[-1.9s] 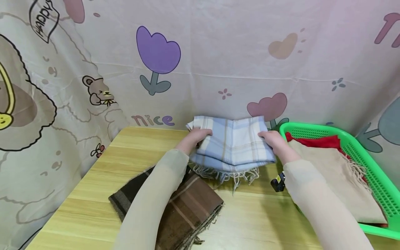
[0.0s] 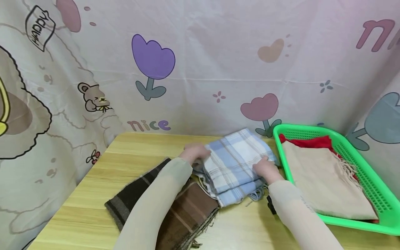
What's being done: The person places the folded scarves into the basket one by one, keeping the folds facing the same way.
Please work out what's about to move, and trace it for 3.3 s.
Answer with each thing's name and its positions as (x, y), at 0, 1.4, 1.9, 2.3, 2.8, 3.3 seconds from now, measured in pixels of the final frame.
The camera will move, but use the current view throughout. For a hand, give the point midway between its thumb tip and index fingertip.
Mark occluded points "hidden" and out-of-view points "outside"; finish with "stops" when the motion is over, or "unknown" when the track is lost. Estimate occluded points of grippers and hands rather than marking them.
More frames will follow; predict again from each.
left hand: (203, 157) (204, 157) (204, 163) (205, 159) (206, 152) (207, 145)

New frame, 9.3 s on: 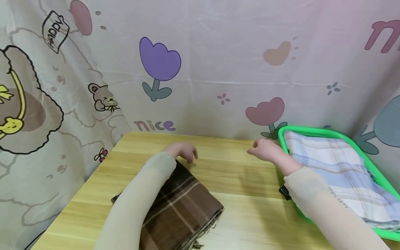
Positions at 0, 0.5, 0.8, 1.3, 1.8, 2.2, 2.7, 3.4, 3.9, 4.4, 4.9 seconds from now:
brown and black plaid scarf: (170, 206) (170, 204) (184, 193) (208, 180) (212, 179) (221, 175) (223, 175) (227, 173) (226, 173) (226, 173) (227, 165)
left hand: (191, 161) (182, 175) (189, 161) (197, 154) (212, 173) (219, 165) (205, 159) (197, 162) (199, 165) (199, 162) (200, 154)
right hand: (249, 150) (248, 152) (252, 152) (254, 153) (251, 155) (249, 158) (236, 171) (249, 161) (243, 164) (239, 165) (240, 157)

